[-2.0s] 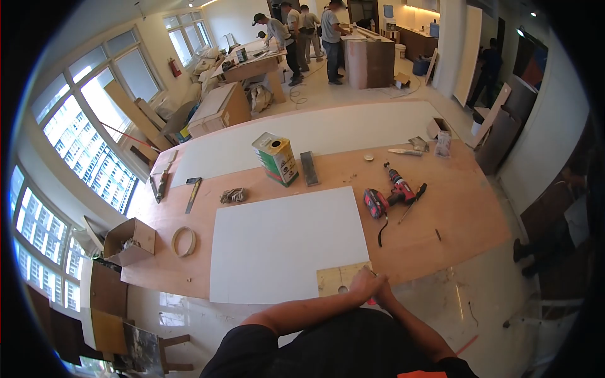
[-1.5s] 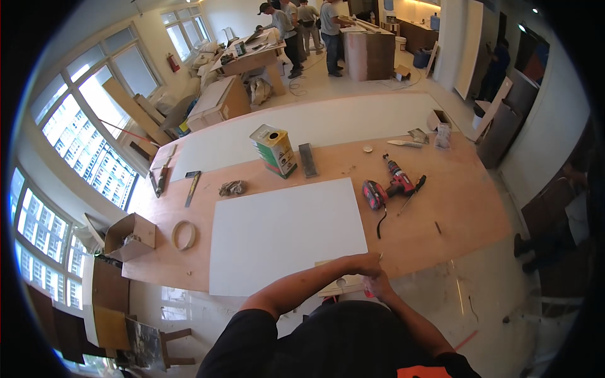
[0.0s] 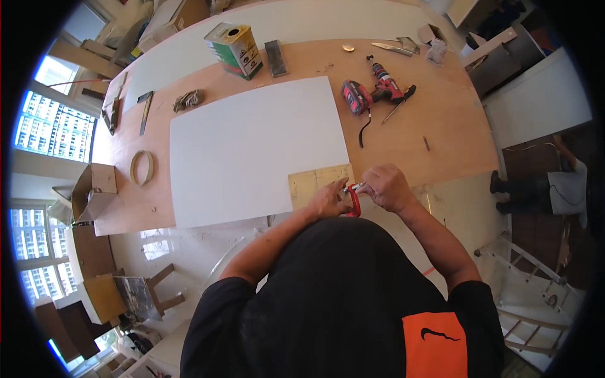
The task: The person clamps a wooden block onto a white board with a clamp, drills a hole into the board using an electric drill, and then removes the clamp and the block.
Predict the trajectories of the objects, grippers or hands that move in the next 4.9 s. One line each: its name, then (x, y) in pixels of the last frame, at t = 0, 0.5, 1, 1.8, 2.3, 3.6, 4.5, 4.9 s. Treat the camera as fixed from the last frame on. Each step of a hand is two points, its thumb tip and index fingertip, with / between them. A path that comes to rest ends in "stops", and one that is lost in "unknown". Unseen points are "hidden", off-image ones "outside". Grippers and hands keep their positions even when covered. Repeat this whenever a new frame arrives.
left hand: (351, 210)/(344, 177) (273, 173)/(265, 163) (276, 219)/(269, 207) (284, 211)/(296, 197) (330, 231)/(324, 223) (322, 200)/(326, 160) (319, 196)/(324, 159) (320, 195)/(324, 158)
right hand: (359, 193)/(371, 184) (354, 187)/(371, 186) (353, 187)/(363, 178) (354, 191)/(362, 183) (356, 192)/(371, 191) (353, 193)/(364, 178) (353, 189)/(370, 180) (353, 189)/(363, 199)

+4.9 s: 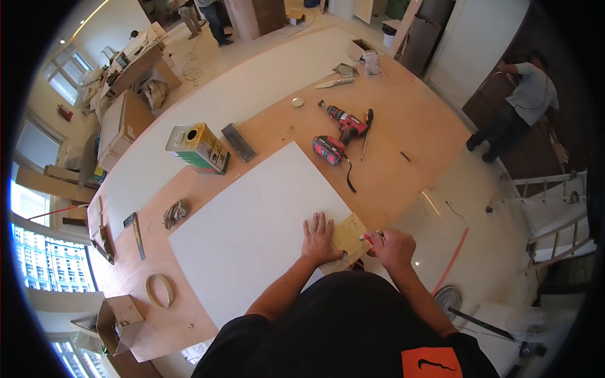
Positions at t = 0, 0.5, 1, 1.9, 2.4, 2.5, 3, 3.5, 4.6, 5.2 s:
red C-clamp: (370, 244) (373, 245) (367, 239) (367, 257) (365, 256) (368, 256) (372, 253) (374, 252) (371, 247) (373, 246)
right hand: (370, 237)/(383, 241) (369, 234)/(358, 231) (369, 226)/(368, 219) (359, 245)/(359, 241) (356, 234)/(361, 231) (350, 246)/(354, 238) (358, 251)/(353, 255) (352, 255)/(350, 258) (356, 217)/(357, 208) (363, 210)/(366, 205)

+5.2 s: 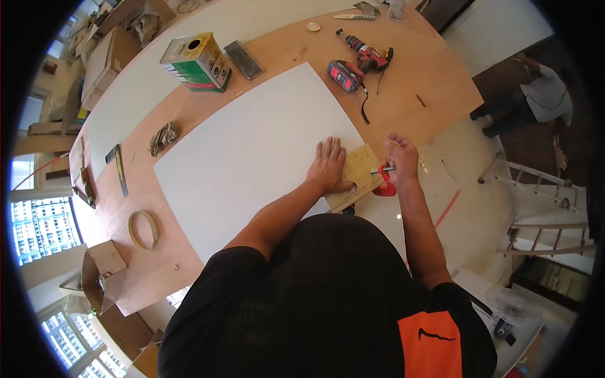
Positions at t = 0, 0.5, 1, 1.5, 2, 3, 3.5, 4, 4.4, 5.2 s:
red cordless drill: (362, 63) (362, 63) (362, 63) (366, 58) (355, 56) (360, 226) (358, 219) (360, 219) (345, 218) (365, 204)
left hand: (350, 184)/(341, 146) (352, 185)/(341, 148) (348, 165)/(338, 143) (379, 69)/(372, 56) (372, 65)/(361, 48) (381, 233)/(365, 227) (380, 223)/(365, 217) (380, 222)/(365, 219) (372, 231)/(360, 230) (378, 212)/(362, 209)
right hand: (385, 140)/(389, 135) (387, 140)/(387, 139) (385, 140)/(382, 140) (377, 144)/(370, 145) (375, 145)/(365, 148) (379, 140)/(369, 156) (382, 141)/(372, 157) (382, 141)/(372, 156) (380, 142)/(380, 157) (411, 174)/(399, 153)

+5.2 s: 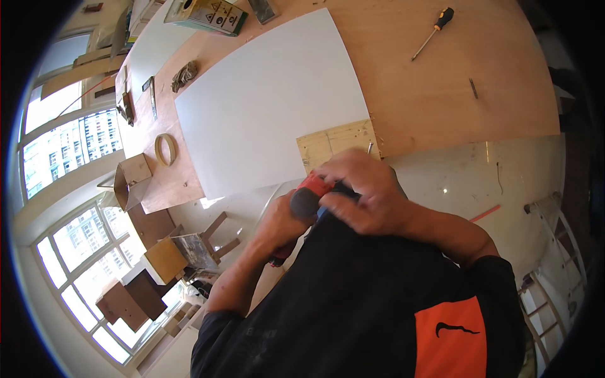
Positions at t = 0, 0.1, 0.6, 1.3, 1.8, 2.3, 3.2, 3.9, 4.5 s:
red cordless drill: (305, 199) (306, 205) (320, 173) (325, 167) (331, 172) (323, 176) stops
left hand: (317, 213)/(309, 200) (319, 212)/(315, 197) (312, 207)/(312, 192) (327, 199)/(318, 165) (343, 172)/(336, 140) (322, 215)/(312, 181) (323, 215)/(315, 178) (325, 217)/(322, 192) (320, 220)/(315, 189)
right hand: (326, 205)/(322, 172) (303, 222)/(295, 193) (280, 209)/(279, 198) (292, 214)/(297, 204) (287, 213)/(293, 209) (292, 221)/(294, 214) (303, 219)/(301, 208) (303, 217)/(300, 207) (302, 211)/(299, 201)

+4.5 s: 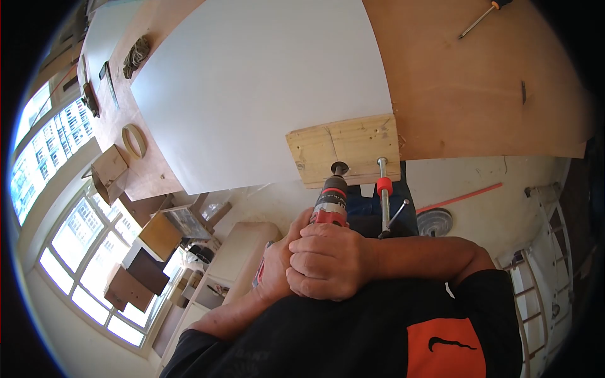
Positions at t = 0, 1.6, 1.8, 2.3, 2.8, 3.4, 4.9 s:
left hand: (320, 253)/(314, 214) (327, 251)/(329, 225) (328, 249)/(331, 226) (327, 249)/(328, 222) (322, 248)/(324, 217) (320, 249)/(323, 220) (323, 252)/(321, 225)

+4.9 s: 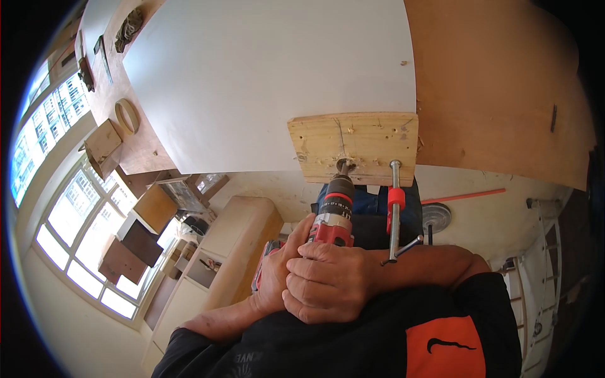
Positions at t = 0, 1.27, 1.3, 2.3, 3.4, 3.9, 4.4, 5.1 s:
red cordless drill: (332, 228) (332, 228) (332, 228) (331, 229) (333, 229) (334, 226) (270, 288) (251, 248)
left hand: (319, 259)/(320, 229) (315, 256)/(319, 225) (314, 256)/(318, 225) (313, 263)/(315, 225) (318, 264)/(311, 221) (320, 258)/(313, 216) (284, 295)/(258, 258) (261, 263)/(243, 236)
right hand: (304, 298)/(292, 296) (305, 298)/(294, 292) (305, 299)/(295, 292) (303, 296)/(292, 293) (305, 298)/(296, 294) (302, 300)/(298, 300) (262, 342)/(252, 340) (326, 234)/(325, 225)

